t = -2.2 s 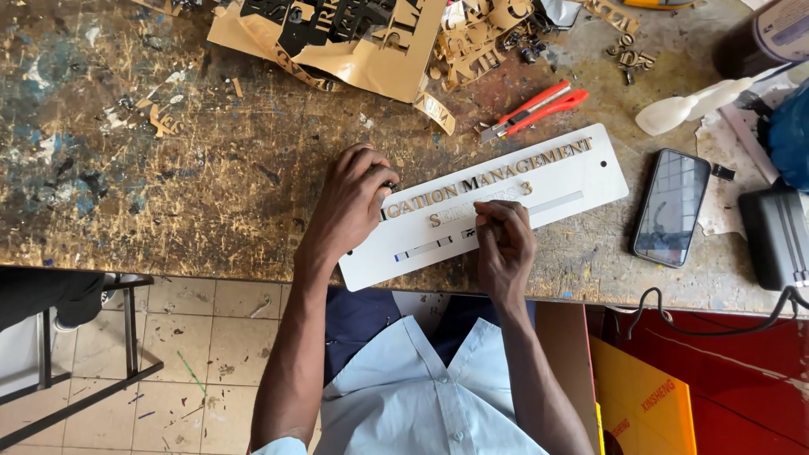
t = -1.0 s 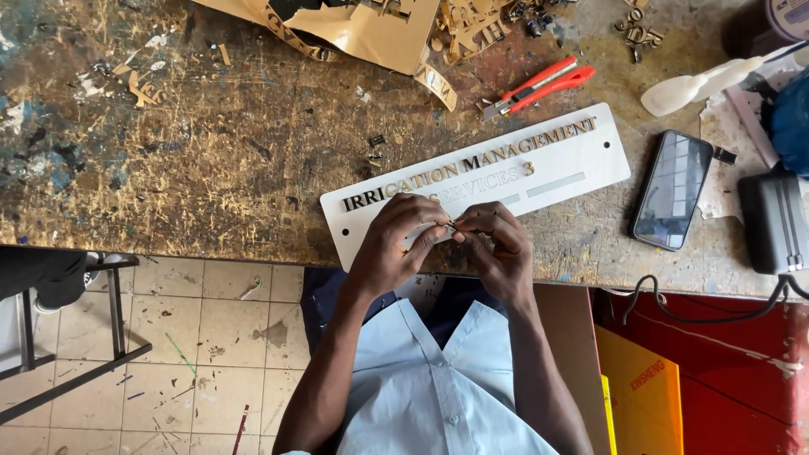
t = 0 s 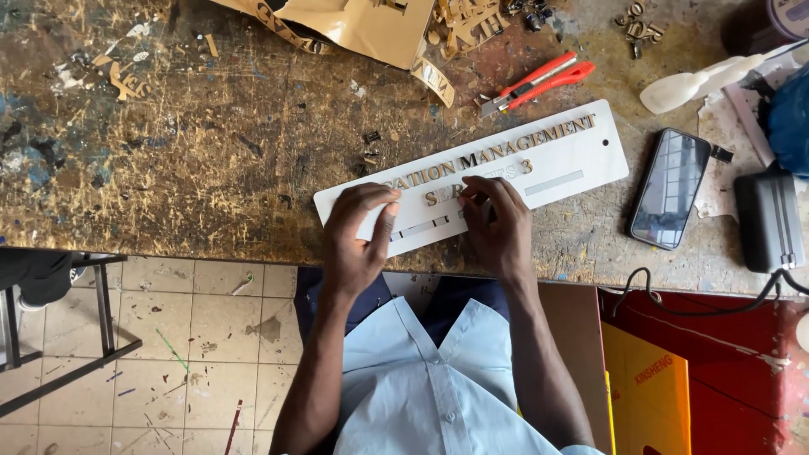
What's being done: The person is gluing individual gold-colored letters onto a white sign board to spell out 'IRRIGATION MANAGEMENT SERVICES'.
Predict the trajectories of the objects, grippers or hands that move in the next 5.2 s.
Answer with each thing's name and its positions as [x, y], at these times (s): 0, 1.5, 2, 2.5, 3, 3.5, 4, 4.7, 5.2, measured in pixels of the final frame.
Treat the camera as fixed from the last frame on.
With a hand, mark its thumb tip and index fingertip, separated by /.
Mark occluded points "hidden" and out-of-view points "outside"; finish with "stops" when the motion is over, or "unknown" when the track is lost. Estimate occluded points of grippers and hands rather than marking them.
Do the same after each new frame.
small gold letter C: [370, 162] [370, 162] [370, 162] [370, 162] [370, 162] [370, 162] [370, 162] [419, 190] [455, 211]
left hand: [389, 208]/[399, 196] [313, 182]/[315, 170] [311, 180]/[314, 171] [313, 181]/[316, 173] [313, 181]/[315, 172] [315, 182]/[318, 174] [341, 173]/[347, 163] [396, 170]/[403, 163] [451, 208]/[465, 201]
right hand: [465, 199]/[465, 179] [467, 197]/[467, 170] [466, 198]/[466, 172] [465, 197]/[465, 173] [464, 197]/[466, 174] [468, 198]/[469, 172] [477, 196]/[472, 175] [480, 194]/[476, 180] [461, 221]/[460, 209]

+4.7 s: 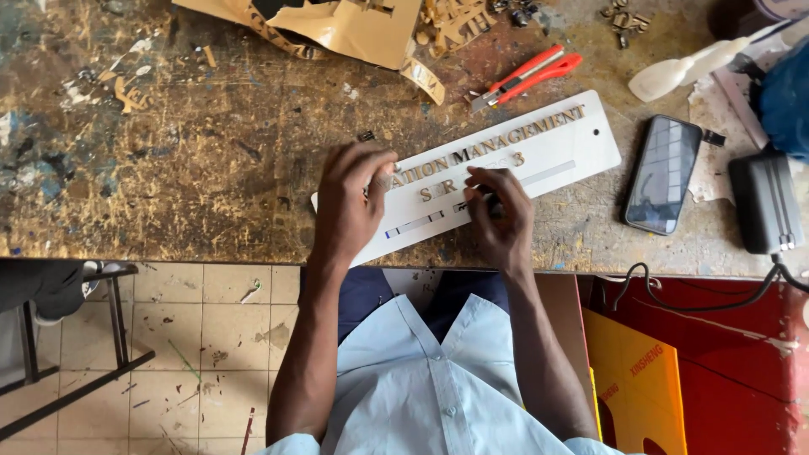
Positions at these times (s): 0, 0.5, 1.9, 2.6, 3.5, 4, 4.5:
small gold letter C: [412, 186] [449, 205] [491, 184] [493, 170] [487, 173] stops
left hand: [388, 166]/[395, 159] [442, 200]/[456, 193] [392, 194]/[395, 186] [293, 178]/[286, 166] [296, 179]/[293, 167] stops
right hand: [471, 187]/[467, 173] [454, 214]/[452, 202] [489, 193]/[494, 178] [488, 178]/[493, 159] [493, 178]/[490, 161] stops

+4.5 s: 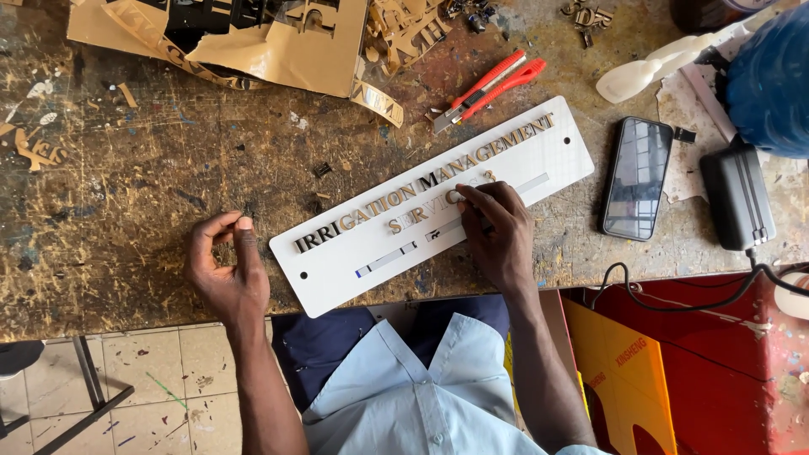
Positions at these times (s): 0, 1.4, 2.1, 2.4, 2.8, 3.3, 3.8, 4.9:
small gold letter V: [322, 196] [322, 196] hidden hidden hidden [433, 232] [444, 227] [428, 205]
left hand: [243, 223]/[237, 211] [253, 216]/[251, 204] [307, 195]/[311, 184] [326, 196]/[313, 187] [318, 195]/[314, 185] [426, 238]/[442, 196] [431, 229]/[461, 195] [414, 212]/[434, 185]
right hand: [461, 201]/[456, 186] [500, 215]/[478, 213] [489, 205]/[478, 198] [489, 204]/[478, 198] [497, 201]/[488, 197] [446, 237]/[436, 230] [448, 230]/[446, 227] [434, 216]/[437, 216]

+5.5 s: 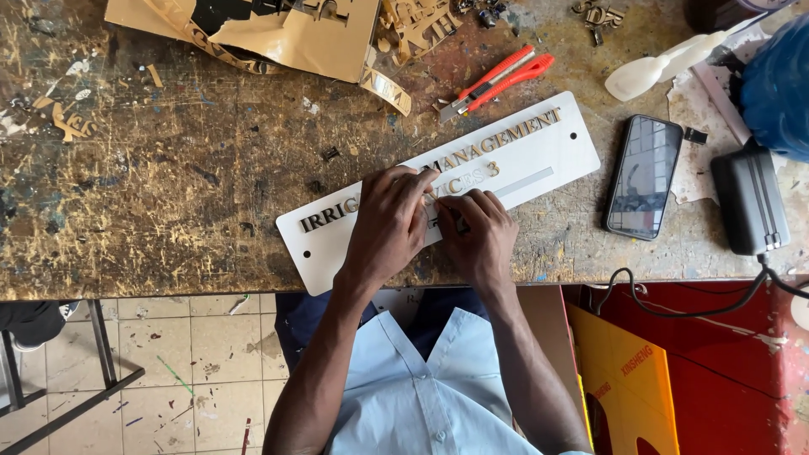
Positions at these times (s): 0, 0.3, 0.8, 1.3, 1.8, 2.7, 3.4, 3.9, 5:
small gold letter S: [316, 186] [316, 186] [316, 186] [316, 186] [316, 186] hidden [422, 236] [491, 188] [481, 180]
left hand: [417, 200]/[439, 173] [416, 199]/[439, 173] [416, 199]/[438, 173] [406, 200]/[429, 173] [280, 200]/[286, 178] [353, 196]/[367, 188] [413, 241]/[420, 224] [354, 221]/[360, 203] [263, 206]/[259, 186]
right hand: [438, 204]/[439, 205] [438, 204]/[439, 203] [437, 204]/[439, 204] [444, 204]/[444, 203] [461, 202]/[456, 194] [456, 218]/[454, 208] [424, 245]/[425, 230] [488, 199]/[490, 179] [487, 195]/[481, 172]

